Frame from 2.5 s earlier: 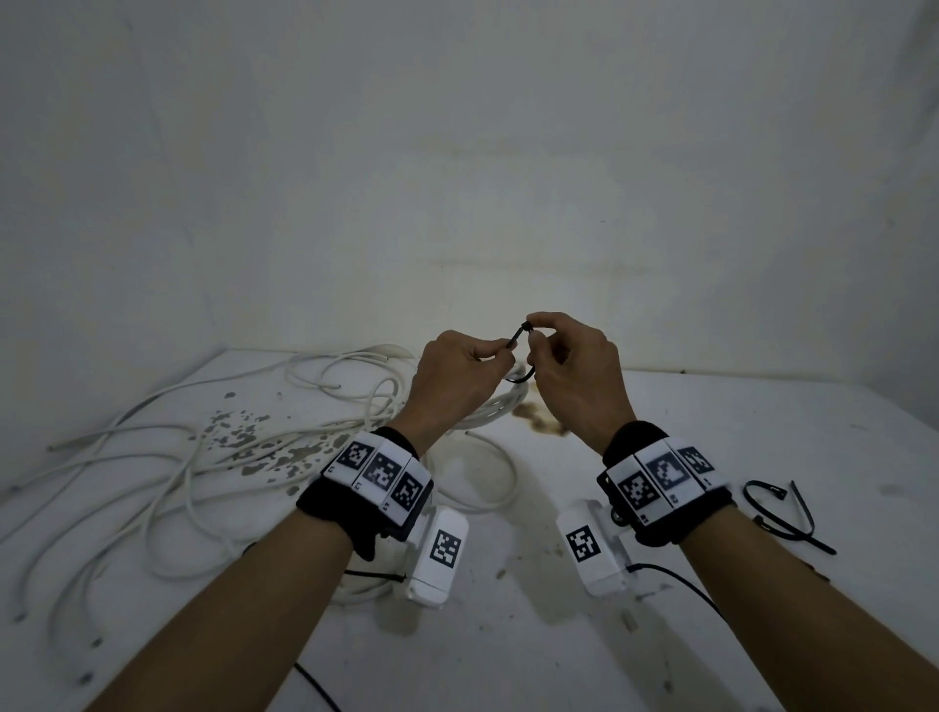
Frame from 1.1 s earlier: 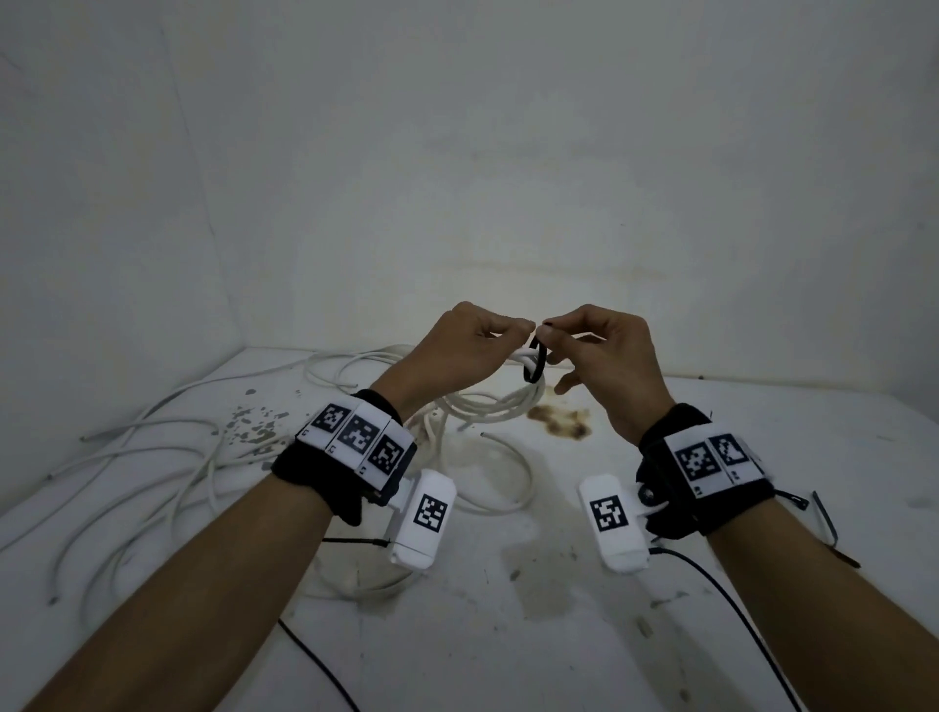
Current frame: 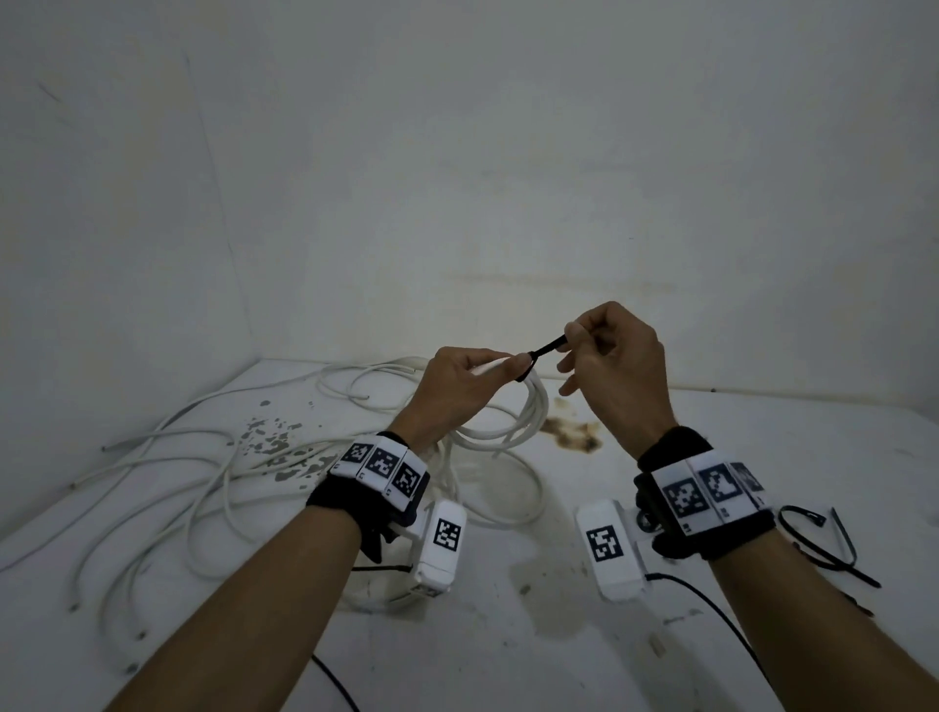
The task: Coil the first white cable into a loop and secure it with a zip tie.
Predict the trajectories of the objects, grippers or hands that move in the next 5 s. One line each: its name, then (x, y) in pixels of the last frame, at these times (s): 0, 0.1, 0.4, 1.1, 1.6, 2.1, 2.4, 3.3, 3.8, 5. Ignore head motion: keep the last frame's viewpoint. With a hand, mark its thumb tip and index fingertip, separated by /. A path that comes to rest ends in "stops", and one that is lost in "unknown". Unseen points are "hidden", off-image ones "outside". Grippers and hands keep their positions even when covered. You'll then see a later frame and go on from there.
white cable: (506, 415) (503, 418) (510, 412) (507, 383) (505, 382) (493, 403) (490, 405) (503, 395) (498, 399) (500, 375)
black zip tie: (541, 351) (538, 356) (542, 368) (542, 373) (540, 370) (518, 357) (525, 366) (523, 353) (520, 366) (508, 303)
left hand: (524, 353)/(525, 363) (519, 358)/(519, 365) (533, 369)/(533, 361) (543, 399)/(531, 359) (532, 379)/(526, 364) (510, 355)/(511, 351) (509, 350)/(509, 352) (515, 335)/(515, 348) (503, 327)/(507, 344) (465, 304)/(485, 343)
right hand: (579, 331)/(576, 341) (574, 339)/(567, 352) (549, 354)/(551, 388) (549, 370)/(587, 376) (546, 367)/(559, 381) (528, 361)/(544, 392) (524, 360)/(523, 406) (533, 352)/(531, 371) (532, 348)/(530, 368) (531, 357)/(532, 384)

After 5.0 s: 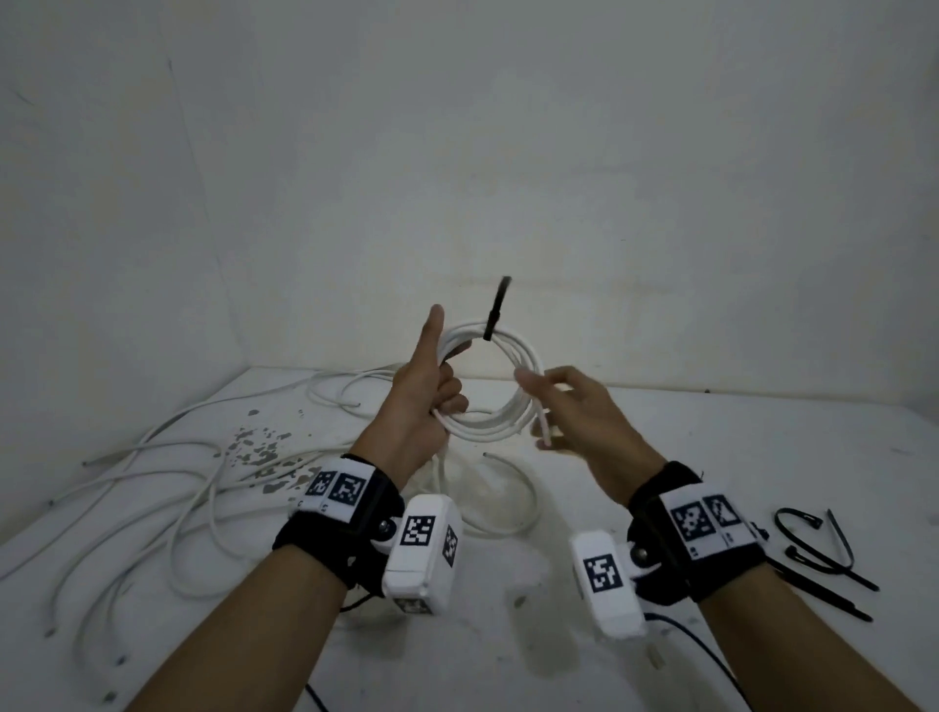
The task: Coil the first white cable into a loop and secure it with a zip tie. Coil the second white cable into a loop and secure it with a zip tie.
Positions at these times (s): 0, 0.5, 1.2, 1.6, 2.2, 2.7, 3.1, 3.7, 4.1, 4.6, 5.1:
white cable: (490, 382) (512, 374) (518, 372) (510, 392) (530, 404) (522, 418) (572, 404) (641, 399) (649, 396) (639, 387) (647, 399)
black zip tie: (497, 308) (515, 294) (527, 291) (519, 314) (553, 334) (533, 344) (587, 344) (648, 359) (655, 361) (660, 350) (647, 361)
left hand: (453, 310)/(475, 349) (483, 305)/(493, 342) (485, 335)/(479, 369) (457, 335)/(459, 384) (496, 333)/(491, 387) (498, 368)/(487, 397) (538, 349)/(548, 385) (609, 407)/(621, 392) (628, 398)/(619, 389) (570, 356)/(569, 356) (396, 371)/(395, 376)
right hand: (521, 364)/(523, 390) (571, 327)/(554, 381) (568, 334)/(573, 382) (557, 350)/(557, 395) (572, 332)/(570, 393) (567, 371)/(548, 400) (611, 427)/(611, 418) (668, 416)/(674, 409) (680, 409)/(680, 412) (642, 384)/(641, 388) (444, 461)/(463, 463)

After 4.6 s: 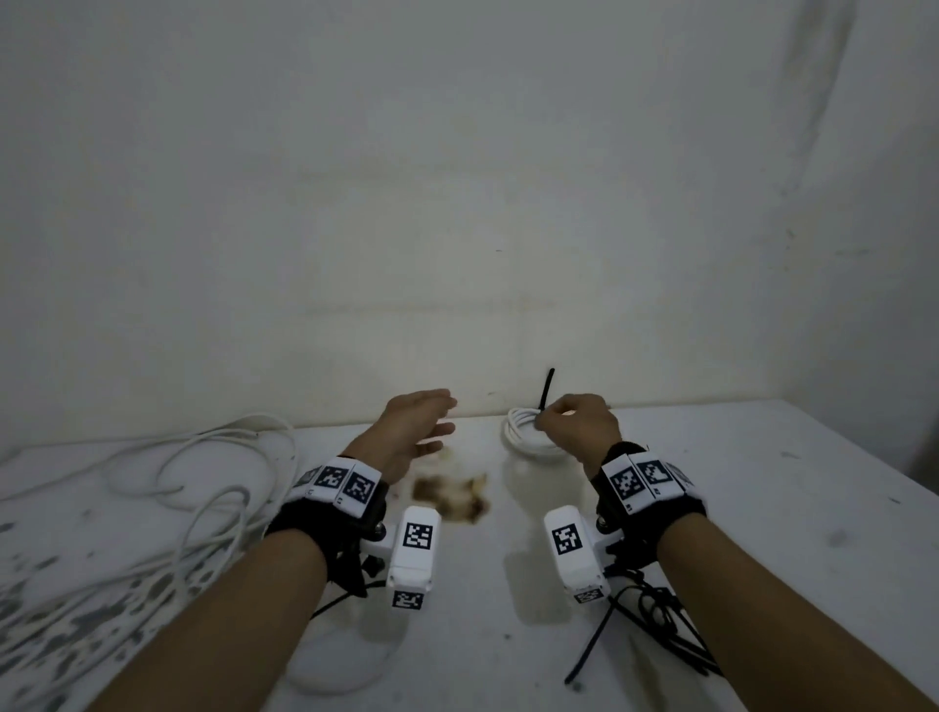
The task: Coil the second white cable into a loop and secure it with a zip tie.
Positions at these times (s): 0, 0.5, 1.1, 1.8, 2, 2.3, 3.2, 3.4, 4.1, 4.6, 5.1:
white cable: (528, 433) (519, 483) stops
black zip tie: (546, 389) (486, 457) stops
white cable: hidden (267, 626) (68, 380) (180, 153) (220, 186) (154, 234) (195, 262) (239, 367) (249, 495) (266, 464) (270, 459)
left hand: (449, 397)/(449, 395) (166, 475)/(170, 481) (172, 497)/(124, 438) (96, 267)/(148, 347) (93, 244)/(141, 335) (141, 209)/(132, 297) outside/(38, 368) (28, 325)/(97, 348) (258, 387)/(269, 441) (259, 394)/(220, 456) (239, 397)/(187, 450)
right hand: (535, 420)/(534, 425) (260, 595)/(298, 584) (111, 372)/(109, 394) (317, 131)/(302, 158) (337, 297)/(355, 299) (209, 307)/(212, 190) (390, 255)/(373, 313) (393, 400)/(401, 435) (231, 396)/(271, 425) (308, 342)/(342, 374) (327, 354)/(361, 399)

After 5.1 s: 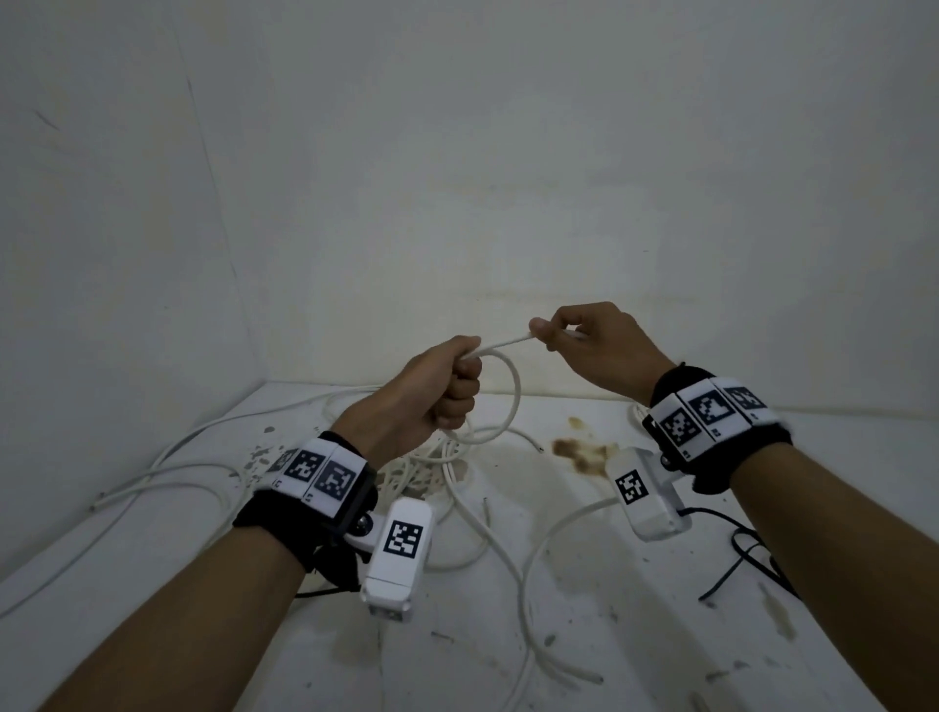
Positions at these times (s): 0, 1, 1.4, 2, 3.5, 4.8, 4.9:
white cable: (491, 385) (456, 326) (438, 365) (462, 391) (433, 354) (456, 373) (458, 373)
left hand: (475, 340)/(453, 367) (409, 279)/(394, 304) (431, 286)/(435, 311) (475, 303)/(495, 354) (383, 297)/(363, 344) (427, 300)/(466, 341) (431, 299)/(461, 349)
right hand: (534, 316)/(551, 352) (533, 385)/(565, 414) (454, 400)/(507, 427) (477, 369)/(491, 359) (559, 353)/(563, 352) (452, 422)/(473, 431) (454, 421)/(475, 433)

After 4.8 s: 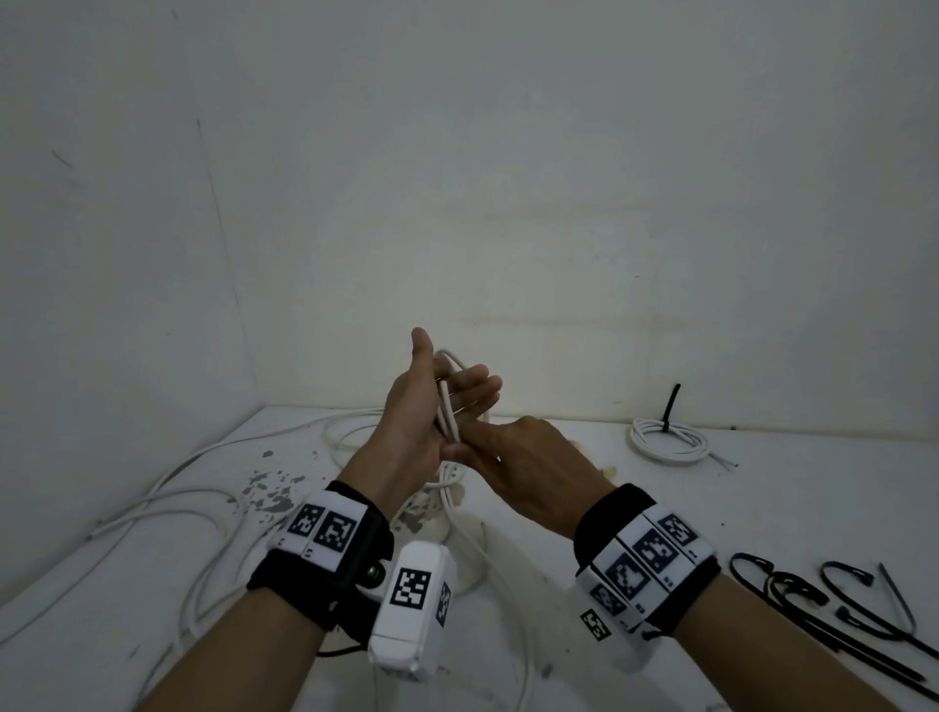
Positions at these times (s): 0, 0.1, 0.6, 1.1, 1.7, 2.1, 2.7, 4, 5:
white cable: (452, 399) (453, 400) (473, 413) (492, 417) (509, 429) (506, 436) (498, 435) (510, 479) (499, 461)
left hand: (424, 328)/(462, 368) (427, 327)/(456, 375) (440, 354)/(432, 384) (478, 344)/(465, 379) (507, 360)/(498, 395) (491, 385)/(517, 390) (480, 376)/(515, 386) (501, 369)/(500, 439) (476, 400)/(460, 424)
right hand: (447, 449)/(469, 457) (450, 447)/(471, 459) (489, 384)/(513, 373) (512, 352)/(528, 397) (536, 336)/(552, 387) (530, 369)/(533, 403) (529, 377)/(542, 414) (501, 408)/(510, 447) (506, 402)/(518, 434)

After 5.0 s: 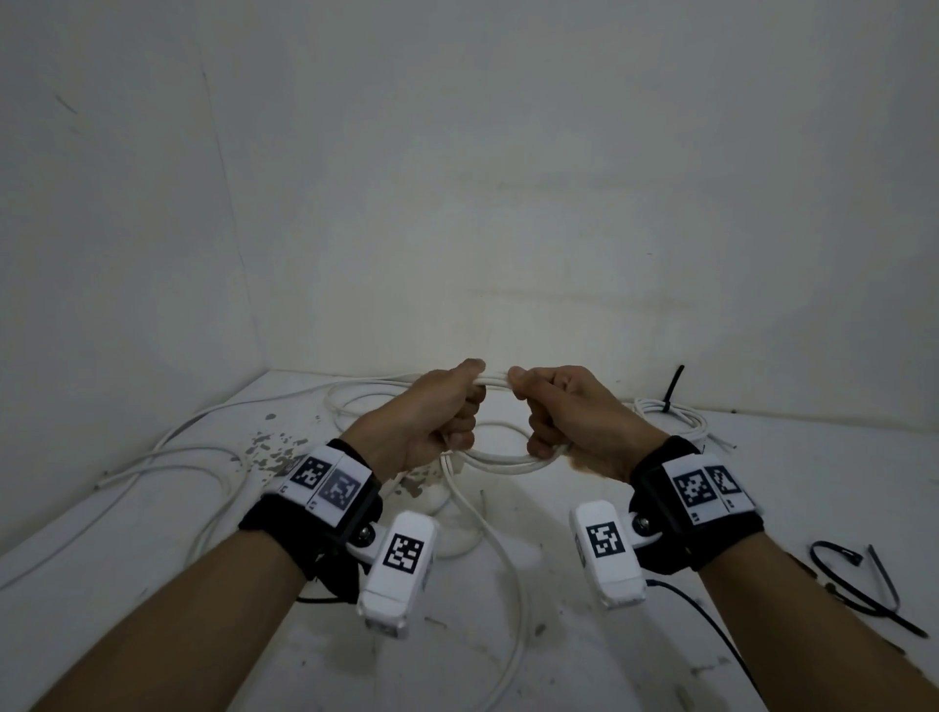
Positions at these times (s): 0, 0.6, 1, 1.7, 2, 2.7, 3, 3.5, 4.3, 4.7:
white cable: (502, 429) (513, 437) (509, 439) (512, 441) (513, 431) (525, 458) (520, 441) (505, 428) (550, 466) (603, 503)
left hand: (481, 368)/(464, 391) (494, 366)/(481, 402) (504, 357)/(471, 395) (510, 369)/(477, 406) (502, 357)/(474, 395) (523, 383)/(500, 421) (497, 370)/(469, 407) (478, 362)/(460, 393) (534, 395)/(552, 434) (609, 416)/(589, 447)
right hand: (512, 371)/(522, 403) (502, 392)/(502, 403) (506, 389)/(518, 397) (511, 391)/(508, 403) (512, 390)/(507, 405) (504, 392)/(528, 411) (534, 363)/(531, 396) (547, 377)/(548, 419) (552, 383)/(566, 429) (609, 409)/(604, 450)

